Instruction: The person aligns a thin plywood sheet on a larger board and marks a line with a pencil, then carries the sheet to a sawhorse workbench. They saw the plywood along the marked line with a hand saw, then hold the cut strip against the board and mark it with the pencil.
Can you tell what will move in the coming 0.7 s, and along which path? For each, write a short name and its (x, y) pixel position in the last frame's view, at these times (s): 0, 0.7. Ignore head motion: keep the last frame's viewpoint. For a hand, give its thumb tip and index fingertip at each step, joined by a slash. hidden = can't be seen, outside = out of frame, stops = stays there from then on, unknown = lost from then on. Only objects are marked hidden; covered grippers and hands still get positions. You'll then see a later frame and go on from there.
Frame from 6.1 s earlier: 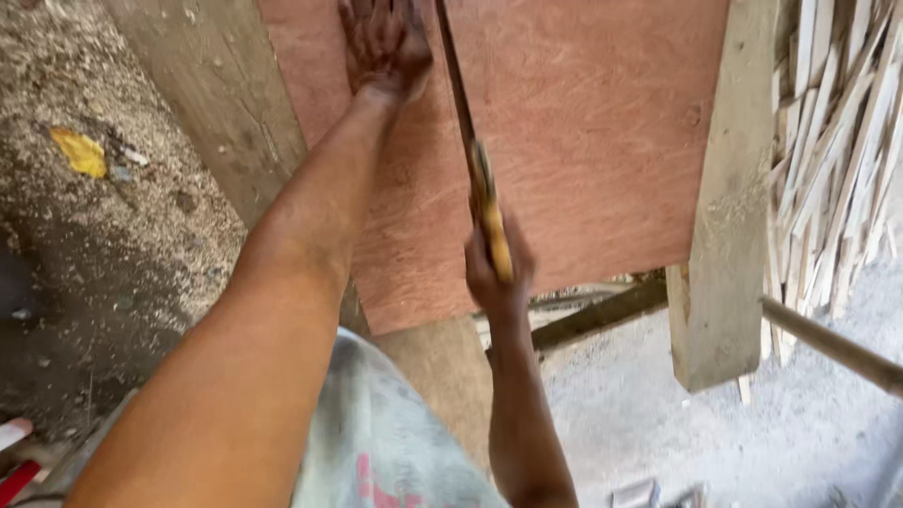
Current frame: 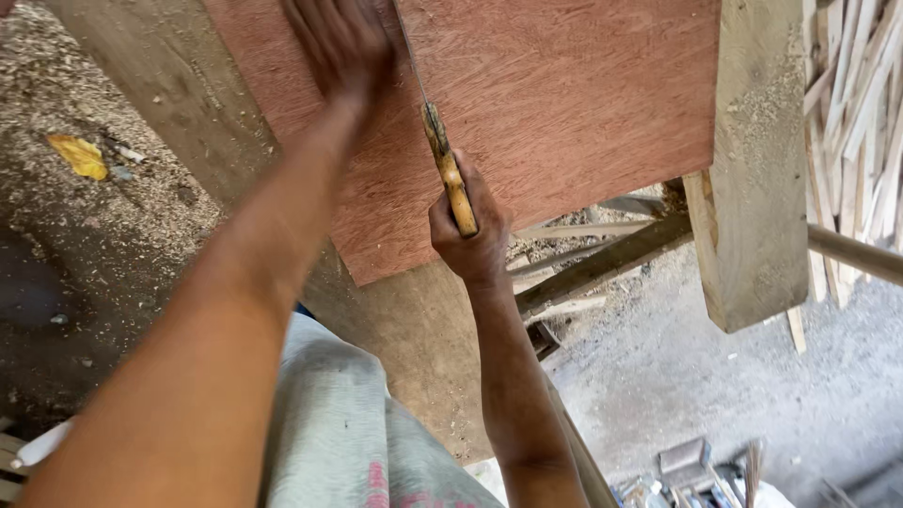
hand saw with wooden handle: (432, 124) (422, 88)
right hand: (447, 190)/(459, 150) (442, 164)/(452, 124)

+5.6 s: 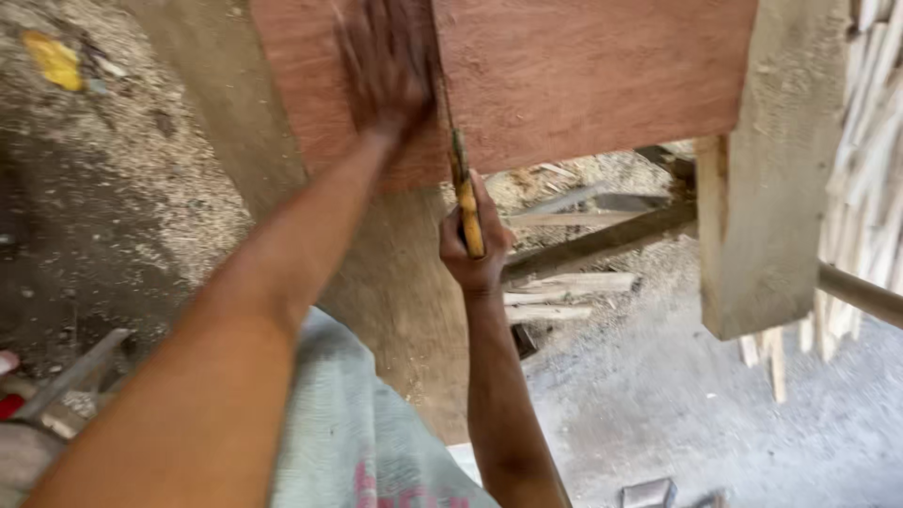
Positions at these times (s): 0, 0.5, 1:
hand saw with wooden handle: (457, 148) (463, 166) (469, 183)
right hand: (462, 211)/(477, 175) (469, 232)/(478, 204) (473, 243)/(485, 210)

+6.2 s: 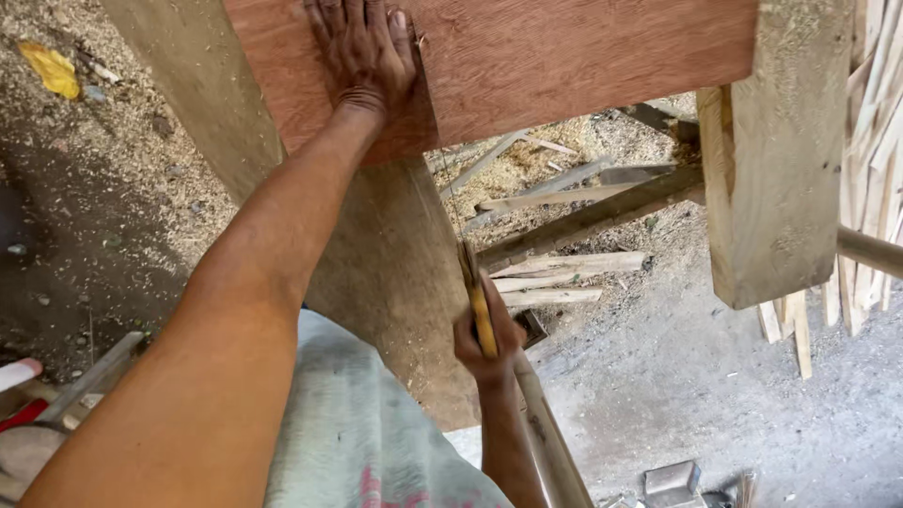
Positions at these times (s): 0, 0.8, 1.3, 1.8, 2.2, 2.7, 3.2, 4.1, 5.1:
hand saw with wooden handle: (463, 247) (475, 278) (569, 287) (594, 211) (593, 210) (597, 214) (597, 214) (597, 214) hidden
large notched plywood sheet: (480, 63) (379, 66) (311, 68) outside outside outside stops
rectangular plywood strip: hidden (491, 30) (491, 30) (491, 30) (491, 30) (491, 30) (491, 30) (491, 30) outside
right hand: (473, 302)/(487, 273) (488, 350)/(501, 322) (546, 359)/(574, 344) (446, 267)/(507, 248) (432, 263)/(491, 245) (387, 170)/(462, 179) (350, 105)/(455, 93) outside outside

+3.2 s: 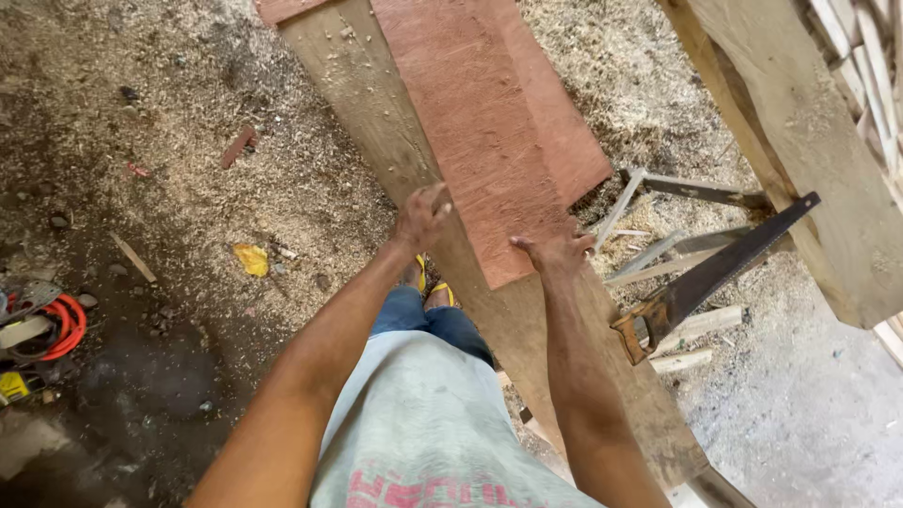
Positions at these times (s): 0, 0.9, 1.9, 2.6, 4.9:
rectangular plywood strip: (557, 113) (557, 113) (449, 36) (450, 37) outside
left hand: (452, 202)/(446, 175) (472, 2)/outside outside outside outside
right hand: (509, 243)/(576, 220) (472, 17)/outside outside outside outside

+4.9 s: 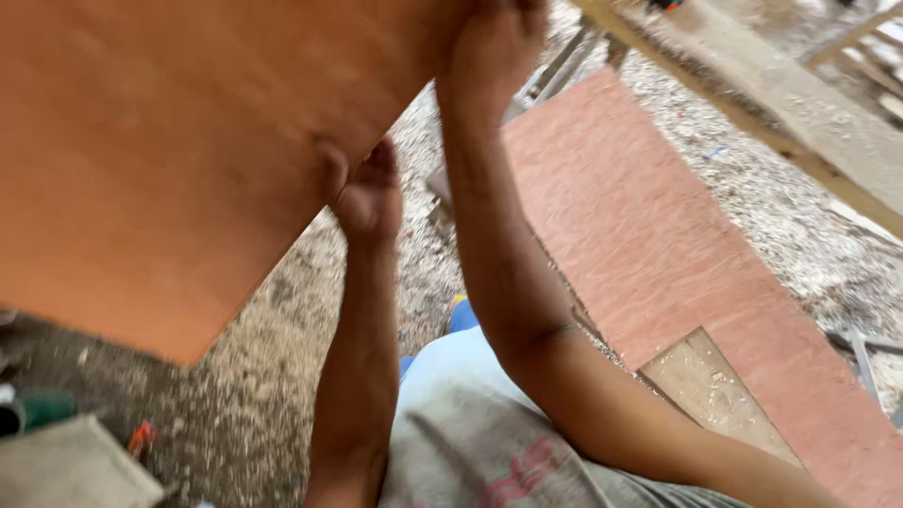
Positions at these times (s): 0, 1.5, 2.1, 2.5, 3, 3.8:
rectangular plywood strip: (212, 141) outside outside outside outside outside
yellow pencil: hidden hidden hidden hidden (637, 19) outside
left hand: (318, 150)/(334, 120) outside outside outside outside outside
right hand: outside outside (640, 41)/(660, 31) (639, 47)/(660, 34) (624, 18)/(630, 19) outside

